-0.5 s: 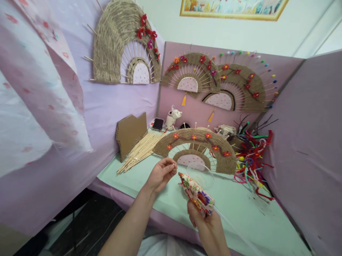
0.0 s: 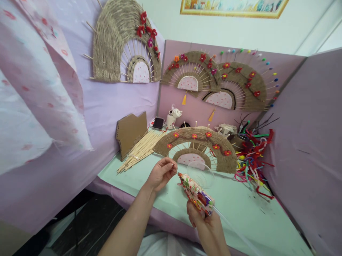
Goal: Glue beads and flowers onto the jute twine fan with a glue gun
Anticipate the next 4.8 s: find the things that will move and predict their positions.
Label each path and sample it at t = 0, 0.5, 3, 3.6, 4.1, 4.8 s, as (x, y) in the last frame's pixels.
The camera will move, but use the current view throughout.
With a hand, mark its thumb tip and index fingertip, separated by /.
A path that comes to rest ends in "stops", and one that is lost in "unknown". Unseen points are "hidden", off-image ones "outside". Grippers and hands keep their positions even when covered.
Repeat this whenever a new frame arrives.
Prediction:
floral patterned glue gun: (196, 193) (195, 194) (196, 192) (196, 192) (197, 191) (212, 203)
small white bead: (175, 166) (176, 167) (179, 171) stops
left hand: (173, 164)/(173, 165) (176, 167)/(175, 165) (179, 171)/(179, 173) (179, 171)/(179, 173) (179, 171)/(180, 173) (179, 170)/(178, 171)
right hand: (187, 202)/(185, 205) (188, 201)/(187, 209) (189, 201)/(185, 195) unknown

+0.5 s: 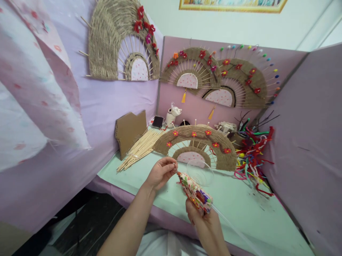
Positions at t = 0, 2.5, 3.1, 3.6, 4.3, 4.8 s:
floral patterned glue gun: (194, 192) (196, 190) (196, 190) (196, 189) (212, 201) (251, 196)
small white bead: (175, 166) (178, 170) (178, 170) (178, 170) (176, 168) (157, 128)
left hand: (175, 166)/(175, 163) (178, 169)/(178, 171) (178, 170)/(179, 172) (179, 169)/(179, 171) (178, 168)/(177, 169) (158, 128)/(157, 128)
right hand: (188, 199)/(186, 207) (188, 199)/(185, 193) unknown

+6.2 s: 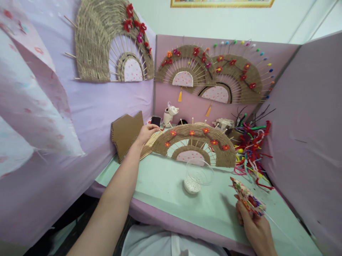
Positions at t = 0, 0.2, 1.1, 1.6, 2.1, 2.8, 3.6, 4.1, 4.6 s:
left hand: (160, 129)/(160, 129) (160, 129)/(160, 129) (157, 129)/(159, 131) (161, 136)/(158, 128) stops
right hand: (237, 200)/(235, 197) (237, 200)/(234, 197) (237, 201)/(234, 199) (236, 202)/(235, 203) stops

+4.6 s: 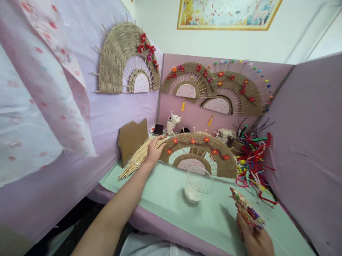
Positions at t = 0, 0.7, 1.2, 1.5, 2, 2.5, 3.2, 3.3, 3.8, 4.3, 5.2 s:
right hand: (237, 214)/(237, 217) (237, 213)/(236, 214) (237, 214)/(236, 217) (237, 214)/(236, 216) (237, 213)/(236, 216) (237, 214)/(236, 215) (236, 214)/(235, 215) (237, 214)/(235, 216) (238, 213)/(234, 210) (239, 214)/(233, 209) (239, 213)/(234, 206)

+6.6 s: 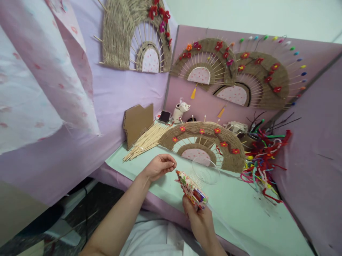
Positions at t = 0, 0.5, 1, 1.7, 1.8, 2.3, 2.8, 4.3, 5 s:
floral patterned glue gun: (191, 189) (191, 189) (192, 189) (192, 189) (192, 189) (192, 188) (192, 188) (226, 210) (264, 209)
small white bead: (175, 166) (176, 168) (178, 169) (178, 171) (178, 170) (178, 170) (178, 170) (170, 159) (160, 129)
left hand: (175, 164)/(173, 163) (176, 166)/(174, 166) (179, 168)/(178, 168) (179, 168)/(178, 168) (179, 168)/(178, 168) (179, 168)/(178, 169) (179, 168)/(178, 168) (171, 156)/(170, 157) (161, 128)/(159, 128)
right hand: (185, 196)/(180, 199) (184, 194)/(182, 205) (185, 195)/(180, 196) (185, 194)/(181, 189) (185, 194)/(180, 189) (185, 194)/(180, 190) (185, 194)/(180, 194) (208, 207)/(201, 203) (251, 206)/(247, 206)

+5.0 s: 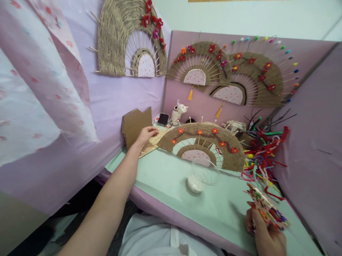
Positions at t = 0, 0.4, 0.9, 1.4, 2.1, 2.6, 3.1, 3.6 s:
right hand: (252, 205)/(249, 205) (251, 205)/(246, 204) (251, 205)/(246, 205) (251, 205)/(247, 209) (251, 206)/(248, 213) (250, 205)/(248, 215) (250, 205)/(247, 210) (251, 205)/(247, 205)

